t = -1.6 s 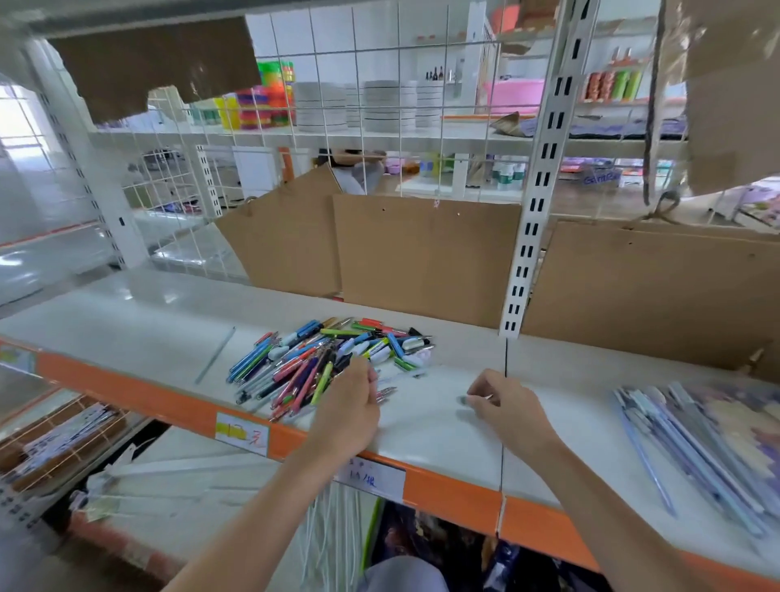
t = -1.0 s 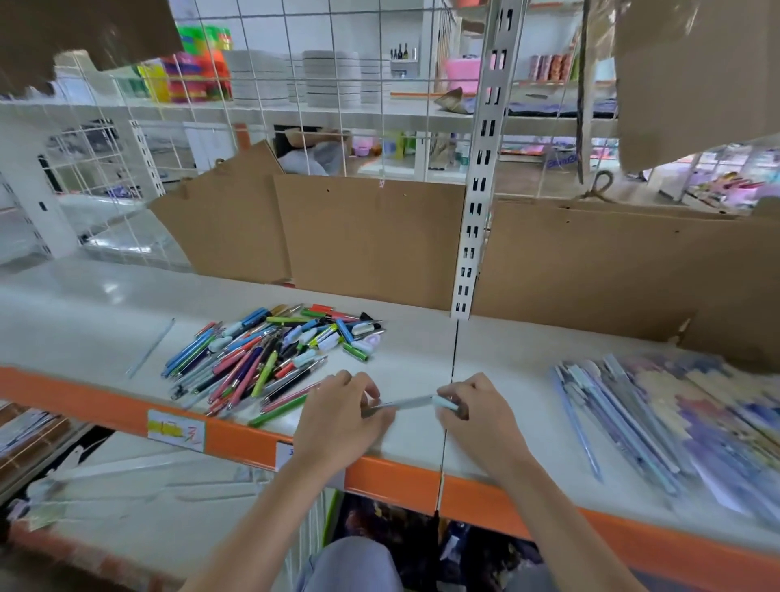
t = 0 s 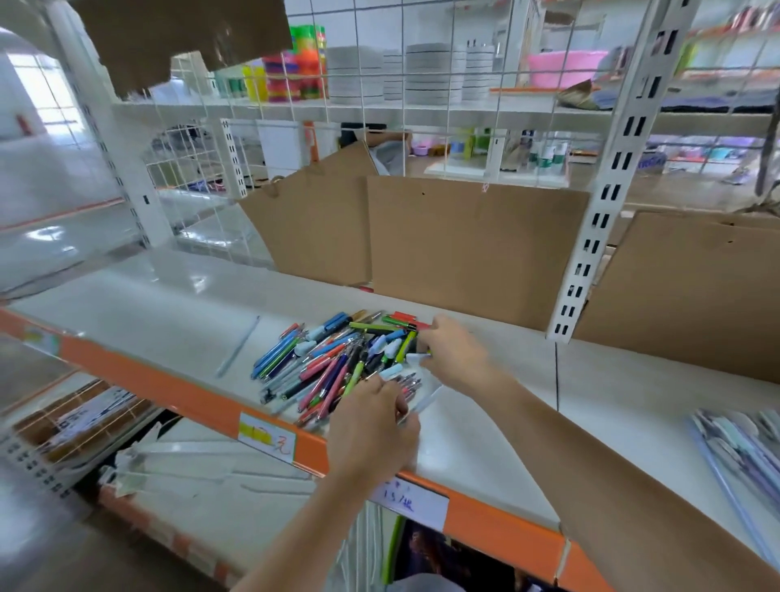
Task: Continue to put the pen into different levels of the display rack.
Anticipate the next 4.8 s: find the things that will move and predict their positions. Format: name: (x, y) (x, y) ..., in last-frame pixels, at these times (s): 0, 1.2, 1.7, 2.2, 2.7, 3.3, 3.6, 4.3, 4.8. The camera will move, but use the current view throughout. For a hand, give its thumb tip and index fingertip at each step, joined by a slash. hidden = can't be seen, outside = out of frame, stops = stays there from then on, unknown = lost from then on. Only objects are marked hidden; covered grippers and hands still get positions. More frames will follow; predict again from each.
pale lavender pen: (423, 402) (503, 422) (509, 433) (594, 451) hidden hidden hidden hidden hidden
pale blue pen cap: (417, 356) (488, 395) stops
pale lavender pen cap: hidden (562, 418) (547, 425) (569, 373) hidden hidden hidden hidden hidden
left hand: (416, 398)/(404, 405) (474, 425)/(480, 422) (475, 424)/(488, 444) (495, 430)/(482, 430) (486, 434)/(482, 431) (436, 406)/(438, 394) (299, 384)/(304, 376) (293, 394)/(293, 405) (395, 369)/(388, 382)
right hand: (426, 347)/(421, 348) (579, 415)/(565, 416) (546, 425)/(534, 426) (556, 375)/(563, 369) (700, 439)/(670, 401) (487, 434)/(475, 408) (493, 442)/(474, 406) (493, 436)/(477, 411) (503, 399)/(496, 384)

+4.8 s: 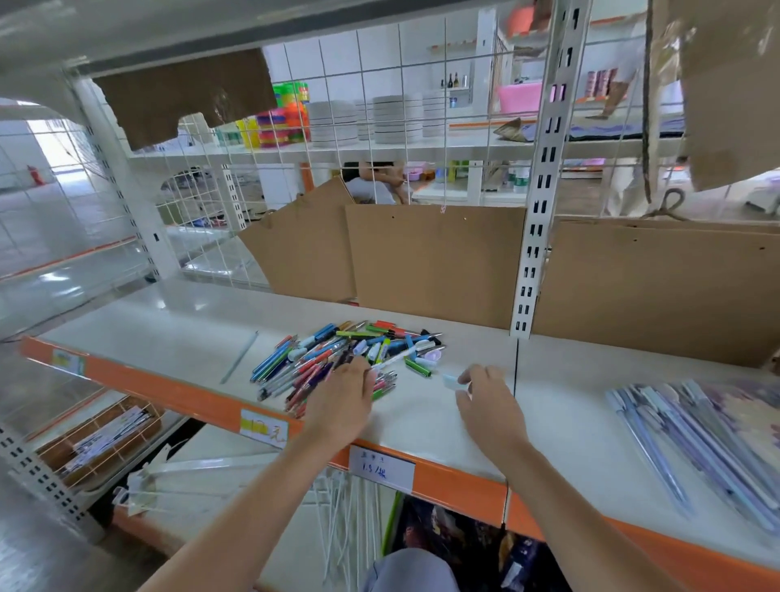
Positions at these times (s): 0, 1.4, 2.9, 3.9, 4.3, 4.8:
pale blue pen cap: (453, 383) (513, 407) hidden hidden hidden hidden
pale blue pen: (395, 359) (483, 415) hidden hidden hidden hidden
left hand: (370, 363)/(366, 376) (467, 414)/(465, 420) (338, 377)/(338, 378) (280, 382)/(283, 371) (309, 378)/(308, 362) (372, 382)/(367, 373)
right hand: (464, 384)/(459, 373) (509, 401)/(507, 401) (403, 407)/(399, 396) (386, 407)/(385, 400) (403, 399)/(397, 397) (449, 407)/(441, 403)

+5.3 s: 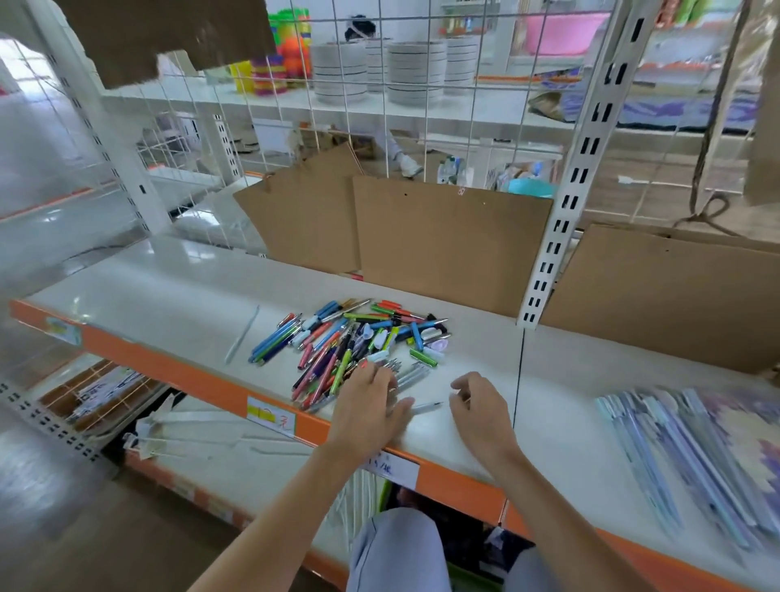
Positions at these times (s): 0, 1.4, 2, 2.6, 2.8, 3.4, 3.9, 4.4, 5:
pale blue-grey pen: (419, 410) (415, 415) (441, 404) (481, 385) (537, 406) hidden hidden hidden hidden
pale blue pen cap: hidden (487, 395) (487, 393) (500, 363) (535, 347) hidden hidden hidden hidden
pale grey-green pen: hidden hidden hidden hidden hidden (425, 401) (425, 401) (425, 401) (484, 404)
pale round-topped pen cap: hidden hidden hidden hidden hidden hidden hidden (466, 363) (526, 398)
left hand: (414, 393)/(396, 385) (419, 415)/(404, 410) (425, 406)/(421, 409) (471, 385)/(478, 407) (471, 402)/(468, 408) (392, 379)/(391, 382) (396, 371)/(396, 371) (403, 376)/(399, 382) (476, 408)/(463, 408)
right hand: (458, 390)/(450, 381) (489, 397)/(486, 386) (487, 391)/(481, 385) (490, 376)/(491, 346) (530, 360)/(534, 331) (519, 367)/(501, 357) (434, 333)/(433, 328) (466, 364)/(458, 352) (525, 393)/(528, 388)

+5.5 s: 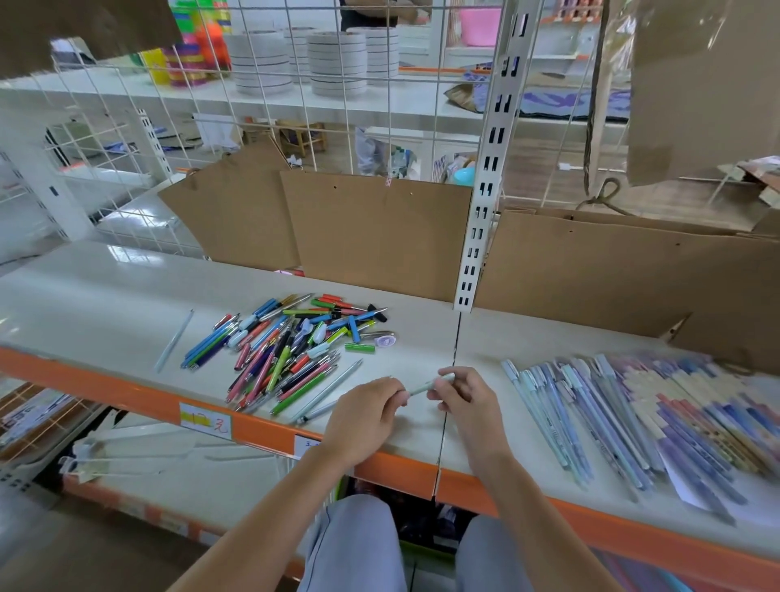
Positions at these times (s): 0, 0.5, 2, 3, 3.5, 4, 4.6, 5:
pale grey-green pen: (419, 391) (495, 420) (524, 411) (524, 411) (524, 411) hidden hidden hidden
pale round-topped pen cap: (444, 380) (480, 359) (494, 366) (494, 366) (494, 366) hidden hidden hidden
light blue pen: (317, 415) (317, 415) (356, 393) (399, 392) (408, 391) (454, 400) (501, 408) (501, 408)
light blue pen cap: hidden hidden (419, 384) (423, 382) (435, 335) (452, 349) (469, 363) (469, 363)
pale lavender pen cap: hidden hidden hidden hidden hidden hidden (338, 326) (450, 382)
left hand: (404, 387)/(401, 400) (413, 391)/(411, 394) (336, 367)/(340, 371) (381, 389)/(381, 397) (382, 385)/(374, 393) (350, 386)/(345, 385) (343, 382)/(337, 388) (348, 379)/(344, 385)
right hand: (437, 380)/(436, 374) (482, 365)/(471, 344) (413, 386)/(412, 381) (422, 380)/(419, 377) (426, 342)/(431, 328) (425, 346)/(417, 336) (340, 326)/(341, 323) (434, 383)/(440, 377)

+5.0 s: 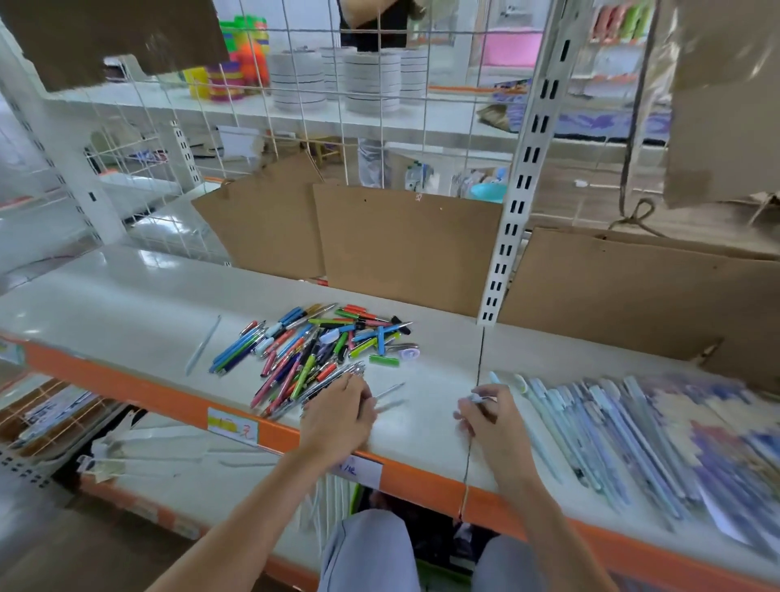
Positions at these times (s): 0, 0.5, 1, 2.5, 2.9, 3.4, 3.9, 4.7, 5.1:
pale lavender pen: (385, 393) (434, 409) (409, 390) hidden hidden hidden hidden hidden hidden
pale lavender pen cap: (478, 398) (465, 400) (427, 375) hidden hidden hidden hidden hidden hidden
green pen: (344, 402) (344, 402) hidden (368, 396) (392, 395) (444, 418) (427, 402) (505, 418) (528, 411)
green pen cap: (384, 360) (384, 360) (384, 360) (387, 370) (463, 411) (482, 402) (444, 389) (485, 383) (510, 378)
left hand: (374, 391)/(369, 396) (421, 408)/(415, 411) (398, 387)/(401, 409) (366, 391)/(363, 394) (387, 391)/(384, 393) (441, 412)/(435, 407) (426, 403)/(423, 415) (373, 398)/(376, 403) (308, 368)/(309, 362)
right hand: (461, 398)/(467, 392) (467, 395)/(466, 390) (423, 378)/(421, 366) (401, 367)/(393, 357) (466, 418)/(460, 401) (492, 397)/(489, 393) (433, 390)/(426, 399) (499, 392)/(489, 378) (416, 362)/(406, 355)

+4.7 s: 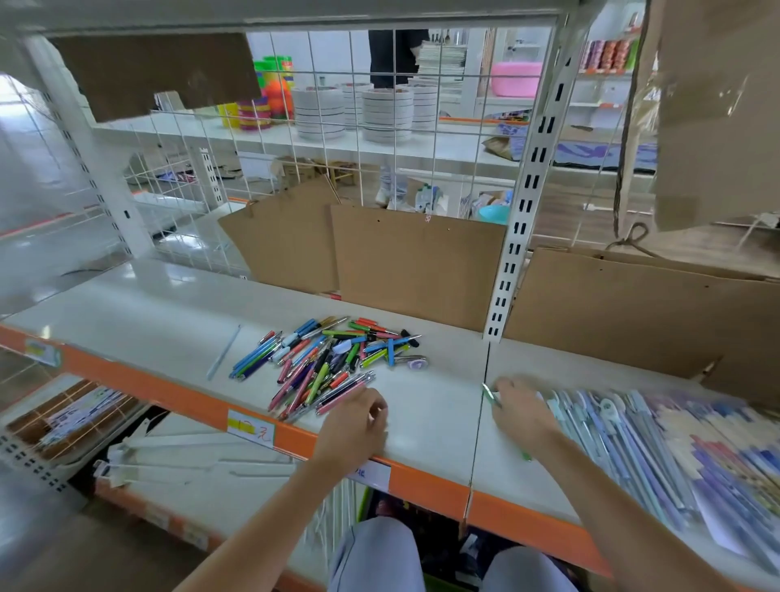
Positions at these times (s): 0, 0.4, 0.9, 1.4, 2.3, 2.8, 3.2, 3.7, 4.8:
green pen: (509, 427) (529, 420) stops
green pen cap: (490, 394) (512, 389) stops
lime and black pen: hidden hidden hidden (382, 383) (436, 416) (429, 416) (420, 403) (412, 403) (532, 422)
lime and black pen cap: hidden hidden hidden (466, 415) (481, 408) (454, 403) (444, 392) (442, 389) (514, 388)
pink pen: (342, 395) (342, 395) (342, 395) (342, 395) (342, 395) (342, 395) (342, 395) (342, 395) (387, 404)
left hand: (383, 405)/(386, 410) (322, 375)/(323, 370) (313, 385)/(324, 363) (355, 413)/(364, 397) (434, 413)/(422, 419) (420, 409)/(413, 426) (412, 400)/(405, 414) (419, 402)/(406, 414) (373, 402)/(374, 400)
right hand: (503, 403)/(495, 390) (424, 372)/(415, 366) (375, 349)/(370, 347) (466, 410)/(467, 421) (481, 404)/(475, 411) (447, 402)/(443, 412) (433, 387)/(435, 406) (426, 377)/(429, 398) (436, 411)/(428, 414)

